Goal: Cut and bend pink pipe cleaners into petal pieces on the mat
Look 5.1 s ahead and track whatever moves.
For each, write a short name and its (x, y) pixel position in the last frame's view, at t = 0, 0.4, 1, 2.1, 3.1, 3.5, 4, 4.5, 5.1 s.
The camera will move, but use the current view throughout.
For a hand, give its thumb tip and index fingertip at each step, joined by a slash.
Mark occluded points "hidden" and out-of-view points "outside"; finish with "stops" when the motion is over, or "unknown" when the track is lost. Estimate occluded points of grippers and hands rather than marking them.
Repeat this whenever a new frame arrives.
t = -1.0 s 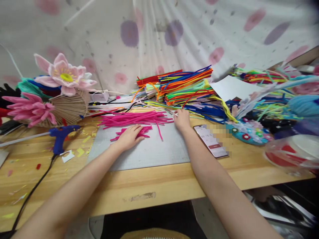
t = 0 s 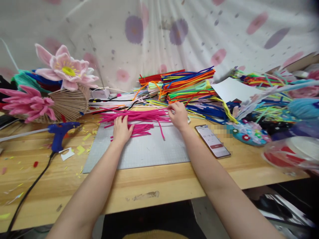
white-handled scissors: hidden hidden (181, 119) (181, 119) (177, 118) (178, 118) (172, 108) (144, 125) (152, 118)
pink pipe cleaner: (149, 111) (148, 104) (136, 104) (150, 113) (141, 111) (138, 113) (137, 110) (136, 117) (143, 117)
left hand: (145, 123)/(140, 115) (144, 120)/(145, 118) (149, 121)/(152, 121) (163, 135)/(164, 135) (145, 128)/(145, 131) (142, 127)/(141, 129) (139, 125)/(138, 127) (138, 124)/(137, 125) (146, 129)/(146, 130)
right hand: (182, 109)/(179, 108) (182, 103)/(179, 102) (151, 127)/(155, 125) (165, 111)/(162, 108) (187, 113)/(189, 111) (188, 116)/(192, 114) (181, 107)/(181, 109) (162, 113)/(153, 127) (171, 108)/(157, 119)

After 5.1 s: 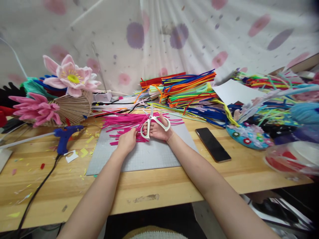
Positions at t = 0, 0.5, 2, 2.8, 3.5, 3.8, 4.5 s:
white-handled scissors: (153, 122) (154, 120) (176, 117) (179, 122) stops
pink pipe cleaner: (144, 120) (142, 129) hidden hidden hidden hidden hidden
pink pipe cleaner: hidden hidden (143, 112) (132, 104) (131, 113) (121, 114) (107, 117)
bundle of pink pipe cleaners: hidden hidden hidden (276, 120) (276, 120) (245, 125) (136, 112)
left hand: (147, 132)/(147, 132) (148, 133)/(148, 135) (142, 114)/(141, 113) (149, 117)/(151, 117) (147, 121)/(147, 127) (138, 121)/(139, 126) (133, 126)/(132, 127)
right hand: (172, 112)/(158, 122) (171, 113)/(164, 123) (190, 117)/(193, 112) (146, 108)/(147, 112) (239, 104)/(259, 75) (248, 93)/(218, 112) (156, 112)/(158, 110)

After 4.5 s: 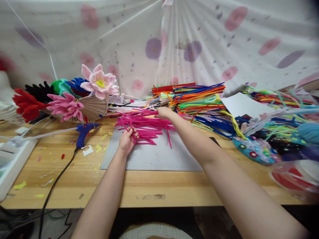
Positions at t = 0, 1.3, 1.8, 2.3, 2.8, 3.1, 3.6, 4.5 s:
white-handled scissors: (189, 128) (189, 128) (189, 128) (189, 128) (189, 128) (189, 128) (185, 126) (174, 124)
pink pipe cleaner: (126, 117) (158, 123) (163, 118) (166, 119) (164, 118) (163, 124) (150, 125) (149, 119)
left hand: (146, 127)/(145, 128) (171, 142)/(170, 142) (172, 142)/(173, 141) (173, 143)/(173, 141) (173, 135)/(171, 138) (168, 135)/(169, 139) (155, 134)/(156, 137) (152, 131)/(155, 134)
right hand: (167, 116)/(169, 115) (163, 137)/(163, 136) (166, 124)/(168, 129) (171, 120)/(172, 129) (167, 122)/(170, 130) (174, 120)/(174, 125) (196, 128)/(199, 126) (194, 117)/(179, 124)

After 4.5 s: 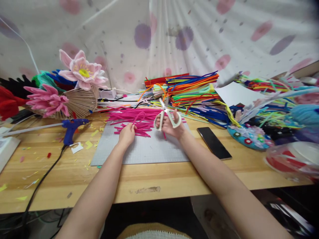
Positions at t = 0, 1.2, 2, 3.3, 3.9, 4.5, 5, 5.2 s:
white-handled scissors: (166, 115) (156, 120) (159, 119) (184, 114) (182, 118) (187, 120) stops
pink pipe cleaner: (141, 113) (148, 118) (148, 122) hidden hidden hidden hidden hidden
pink pipe cleaner: hidden hidden hidden hidden (144, 107) (161, 102) (147, 106) (149, 107)
left hand: (145, 125)/(148, 128) (153, 126)/(153, 130) (153, 127)/(155, 130) (150, 116)/(150, 113) (144, 104)/(144, 104) (159, 109)/(158, 108) (163, 122)/(166, 120) (163, 124)/(166, 122)
right hand: (187, 106)/(172, 115) (178, 112)/(162, 122) (181, 110)/(167, 120) (190, 116)/(194, 116) (193, 117)/(196, 113) (188, 103)/(185, 105) (166, 115)/(165, 120) (163, 119)/(163, 122)

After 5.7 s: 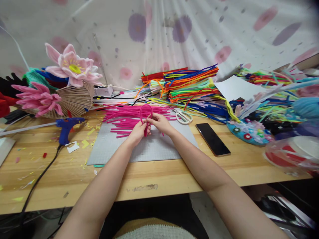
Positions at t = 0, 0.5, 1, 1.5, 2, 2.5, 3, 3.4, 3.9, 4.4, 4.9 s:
white-handled scissors: (182, 116) (182, 116) (182, 116) (180, 115) (163, 110) (151, 122) (153, 121) (155, 119) (156, 116) (179, 105) (182, 117)
pink pipe cleaner: (146, 105) (154, 113) (157, 115) (141, 114) (137, 110) (142, 115) (143, 115) (146, 117) (146, 118) hidden hidden
left hand: (160, 122)/(161, 122) (158, 118)/(162, 128) (164, 128)/(166, 134) (147, 121)/(149, 127) (143, 120)/(145, 125) (148, 120)/(149, 125) (149, 121)/(151, 125) (152, 123)/(153, 126) (154, 124)/(154, 128) (147, 124)/(145, 123) (141, 112)/(142, 112)
right hand: (158, 119)/(159, 120) (168, 112)/(170, 114) (169, 111)/(172, 114) (192, 115)/(194, 117) (176, 104)/(172, 112) (171, 109)/(158, 124) (173, 109)/(158, 124) (176, 107)/(161, 119) (174, 107)/(165, 118) (197, 97)/(185, 108) (193, 118)/(195, 118)

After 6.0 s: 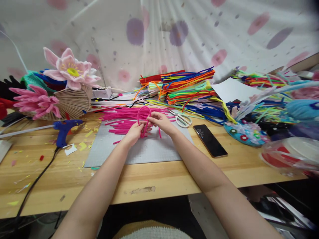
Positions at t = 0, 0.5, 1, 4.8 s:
white-handled scissors: (181, 119) (181, 119) (181, 119) (154, 120)
pink pipe cleaner: (144, 107) (145, 107) (152, 112) (138, 121)
left hand: (157, 123)/(161, 123) (160, 123)/(161, 124) (156, 117)/(162, 129) (144, 118)/(146, 122)
right hand: (159, 117)/(161, 119) (158, 117)/(160, 120) (165, 112)/(168, 114) (168, 110)/(163, 126)

